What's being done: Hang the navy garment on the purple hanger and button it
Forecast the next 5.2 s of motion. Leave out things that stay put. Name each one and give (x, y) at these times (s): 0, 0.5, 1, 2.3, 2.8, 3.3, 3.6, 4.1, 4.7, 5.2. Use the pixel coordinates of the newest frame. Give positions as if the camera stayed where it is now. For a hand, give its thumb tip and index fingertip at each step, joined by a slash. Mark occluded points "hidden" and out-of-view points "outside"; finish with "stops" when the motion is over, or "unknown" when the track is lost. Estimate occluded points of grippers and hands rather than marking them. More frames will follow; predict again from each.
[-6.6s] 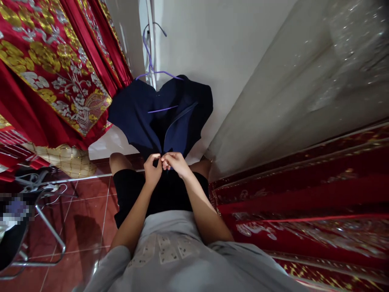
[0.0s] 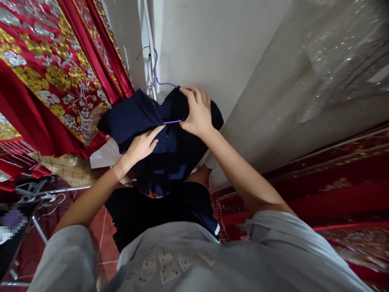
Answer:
navy garment: (160, 138) (158, 140) hidden (165, 130) (164, 130) (163, 131) (163, 134) (161, 132) (164, 150) (167, 155)
left hand: (156, 141)/(164, 125) (151, 133)/(153, 116) (153, 140)/(158, 131) (163, 159)/(164, 160) (162, 161)/(163, 163) (173, 159)/(172, 163) (161, 114)/(159, 111) (124, 89)/(124, 98) (142, 135)/(140, 139) unknown
right hand: (174, 117)/(180, 90) (162, 129)/(156, 129) unknown

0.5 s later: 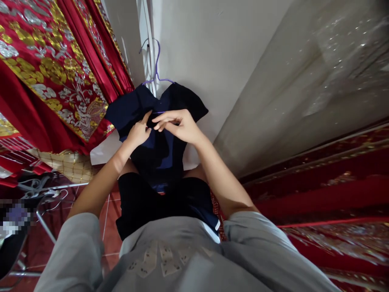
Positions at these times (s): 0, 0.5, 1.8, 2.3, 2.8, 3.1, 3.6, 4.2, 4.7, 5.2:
navy garment: (158, 136) hidden (165, 126) (164, 126) (162, 127) (162, 130) (161, 128) (164, 147) (167, 152) (163, 143)
left hand: (150, 130)/(153, 112) (153, 137)/(157, 128) (162, 156)/(163, 157) (162, 157)/(163, 160) (172, 155)/(172, 159) (161, 110)/(159, 107) (122, 85)/(123, 93) (142, 132)/(140, 135) unknown

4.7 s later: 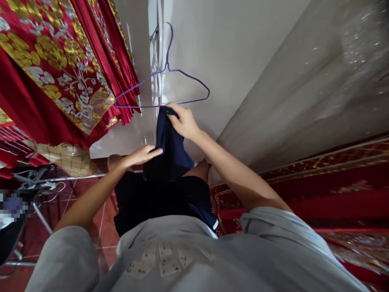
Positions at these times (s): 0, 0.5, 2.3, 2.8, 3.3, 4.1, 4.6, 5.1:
navy garment: (169, 148) (165, 139) (175, 116) (169, 119) (167, 115) (152, 136) (155, 110) (172, 120)
purple wire hanger: (165, 83) (165, 83) (165, 56) (167, 56) (159, 40) (126, 94) (142, 84) (160, 74)
right hand: (167, 111)/(162, 111) (184, 105)/(195, 112) unknown

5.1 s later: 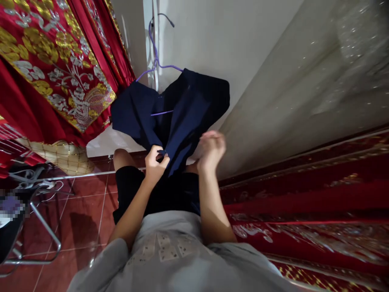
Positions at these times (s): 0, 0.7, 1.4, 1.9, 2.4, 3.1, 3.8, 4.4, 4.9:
navy garment: (169, 118) (163, 120) (163, 122) (160, 126) (159, 130) (164, 139) (164, 135) (169, 125) (168, 119)
left hand: (166, 155)/(163, 151) (162, 154)/(161, 154) (158, 107)/(160, 96) (146, 74)/(144, 77) (125, 131)/(126, 132) (152, 152)/(146, 162) unknown
right hand: (208, 135)/(206, 131) (164, 146)/(164, 148) (166, 80)/(169, 84) (160, 114)/(158, 115) (159, 131)/(158, 132) (163, 110)/(159, 104) (184, 108)/(193, 112) (207, 87)/(214, 86) unknown

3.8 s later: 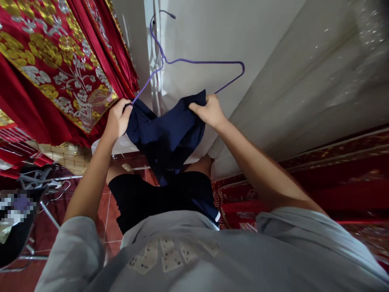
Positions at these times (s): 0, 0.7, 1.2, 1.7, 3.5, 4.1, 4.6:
navy garment: (167, 134) (172, 123) (171, 117) (166, 120) (159, 121) (162, 116) (167, 116)
purple wire hanger: (160, 68) (161, 68) (155, 67) (155, 65) (161, 64) (173, 58) (173, 58)
right hand: (188, 105)/(196, 109) (211, 83)/(218, 81) unknown

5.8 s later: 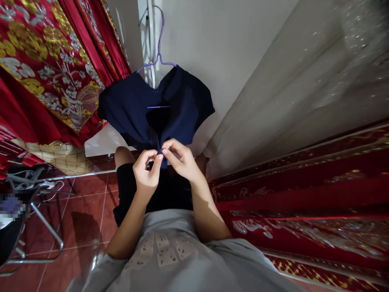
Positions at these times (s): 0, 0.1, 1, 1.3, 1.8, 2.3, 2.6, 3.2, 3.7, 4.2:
navy garment: (158, 115) (159, 113) (162, 114) (163, 118) (164, 122) (163, 123) (161, 125) (156, 115) (161, 138) (158, 146)
left hand: (161, 156)/(160, 155) (162, 156)/(160, 157) (166, 121)/(162, 108) (167, 72)/(164, 80) (166, 86)/(162, 85) (163, 82)/(157, 88) (162, 81)/(160, 86) unknown
right hand: (163, 149)/(164, 151) (164, 148)/(164, 151) (177, 50)/(174, 60) (173, 63)/(168, 68) (168, 72)/(163, 75) (171, 79)/(164, 81) (169, 85)/(161, 86) (161, 114)/(156, 116) (164, 136)/(161, 137) (160, 121)/(154, 118)

